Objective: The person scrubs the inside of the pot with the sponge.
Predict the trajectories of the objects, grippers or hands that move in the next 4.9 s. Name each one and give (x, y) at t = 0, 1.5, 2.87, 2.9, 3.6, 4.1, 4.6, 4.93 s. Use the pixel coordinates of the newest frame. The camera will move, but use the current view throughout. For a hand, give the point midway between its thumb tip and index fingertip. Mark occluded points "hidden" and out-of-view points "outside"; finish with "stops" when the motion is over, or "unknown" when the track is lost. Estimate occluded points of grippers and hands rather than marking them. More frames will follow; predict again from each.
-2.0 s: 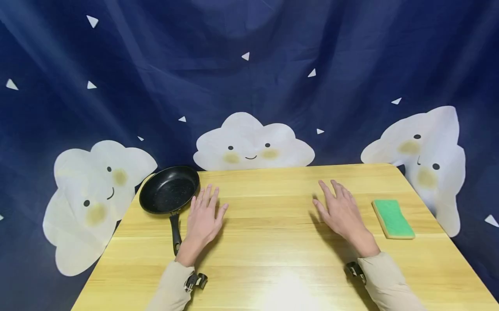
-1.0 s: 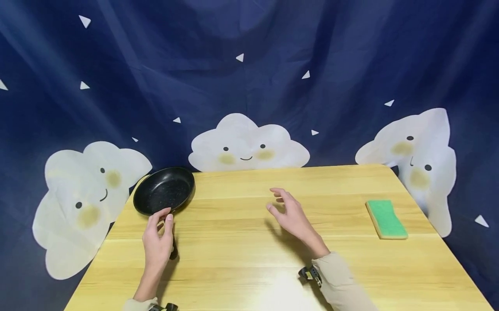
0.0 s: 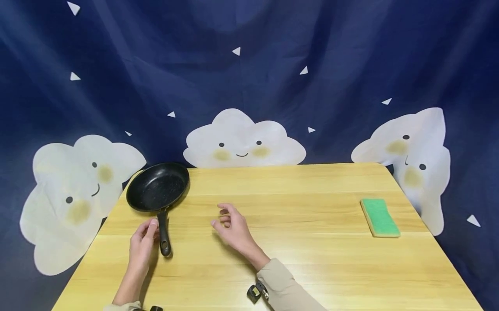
black frying pan: (158, 189) (158, 189) (170, 191) (171, 191) (194, 192) (212, 194) (232, 195) (241, 198)
left hand: (151, 221) (160, 221) (173, 227) (174, 227) (197, 232) (216, 236) (234, 239) (245, 241)
right hand: (212, 215) (162, 243) (174, 252) (175, 252) (198, 258) (216, 263) (234, 267) (244, 269)

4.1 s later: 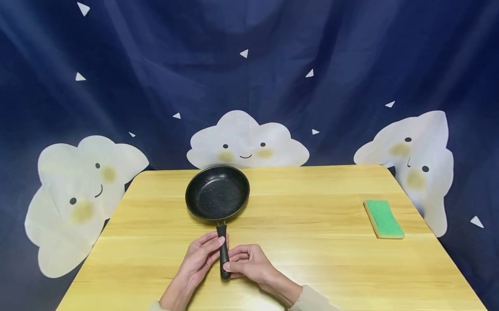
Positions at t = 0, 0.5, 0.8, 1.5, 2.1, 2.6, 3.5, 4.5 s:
black frying pan: (218, 195) (238, 196) (247, 199) (262, 199) stops
left hand: (221, 237) (240, 240) (251, 242) (265, 243) (265, 242) (266, 243) stops
right hand: (222, 264) (240, 268) (250, 271) (265, 273) (268, 270) (287, 248) (328, 189) (367, 197)

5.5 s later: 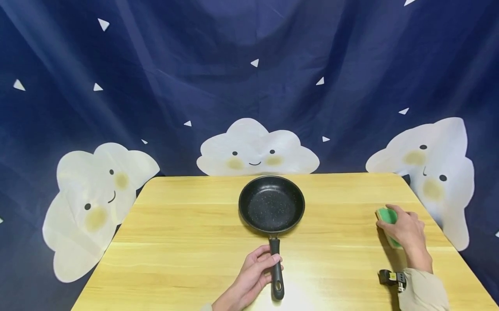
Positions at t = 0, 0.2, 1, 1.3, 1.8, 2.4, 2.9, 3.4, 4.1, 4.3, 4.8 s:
green and yellow sponge: (395, 227) (392, 224) (372, 212) (361, 208) (345, 205) (316, 204) (287, 199) (283, 206) (282, 210) (280, 213) (276, 219)
right hand: (385, 213) (382, 211) (363, 200) (352, 197) (336, 197) (309, 199) (279, 201) (274, 207) (278, 213) (276, 216) (272, 220)

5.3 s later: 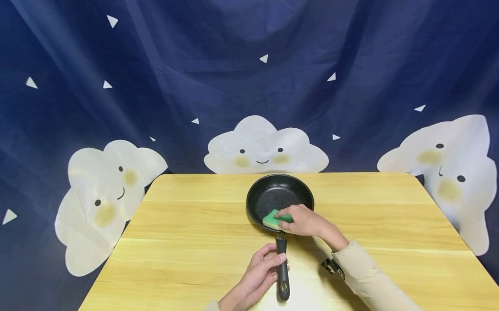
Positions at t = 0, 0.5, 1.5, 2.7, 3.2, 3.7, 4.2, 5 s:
green and yellow sponge: (280, 221) (276, 221) (266, 218) (259, 208) (260, 202) (261, 199) (264, 195) (275, 186)
right hand: (276, 222) (271, 221) (260, 213) (251, 201) (252, 195) (253, 191) (257, 190) (270, 188)

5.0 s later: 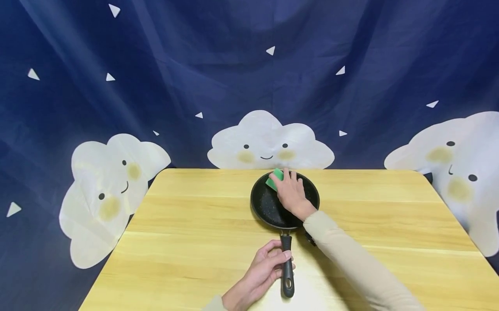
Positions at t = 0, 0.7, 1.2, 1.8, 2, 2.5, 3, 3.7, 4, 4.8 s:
green and yellow sponge: (279, 183) (286, 186) (288, 192) (289, 198) (289, 201) (287, 207) (283, 211) (279, 214) (275, 215) (268, 209)
right hand: (274, 185) (280, 188) (281, 194) (283, 201) (284, 204) (284, 210) (280, 213) (274, 214) (269, 213) (260, 204)

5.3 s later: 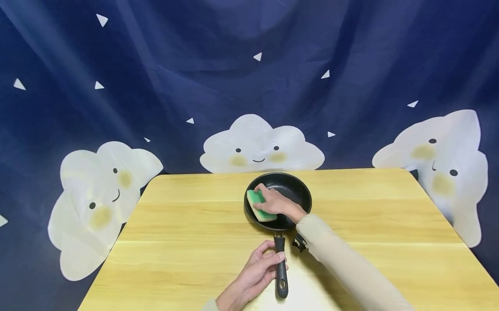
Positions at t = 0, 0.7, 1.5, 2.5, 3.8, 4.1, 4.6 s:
green and yellow sponge: (261, 206) (266, 195) (272, 191) (281, 192) (282, 214) (277, 217) (270, 218)
right hand: (252, 200) (259, 193) (266, 194) (278, 197) (274, 215) (268, 218) (262, 216)

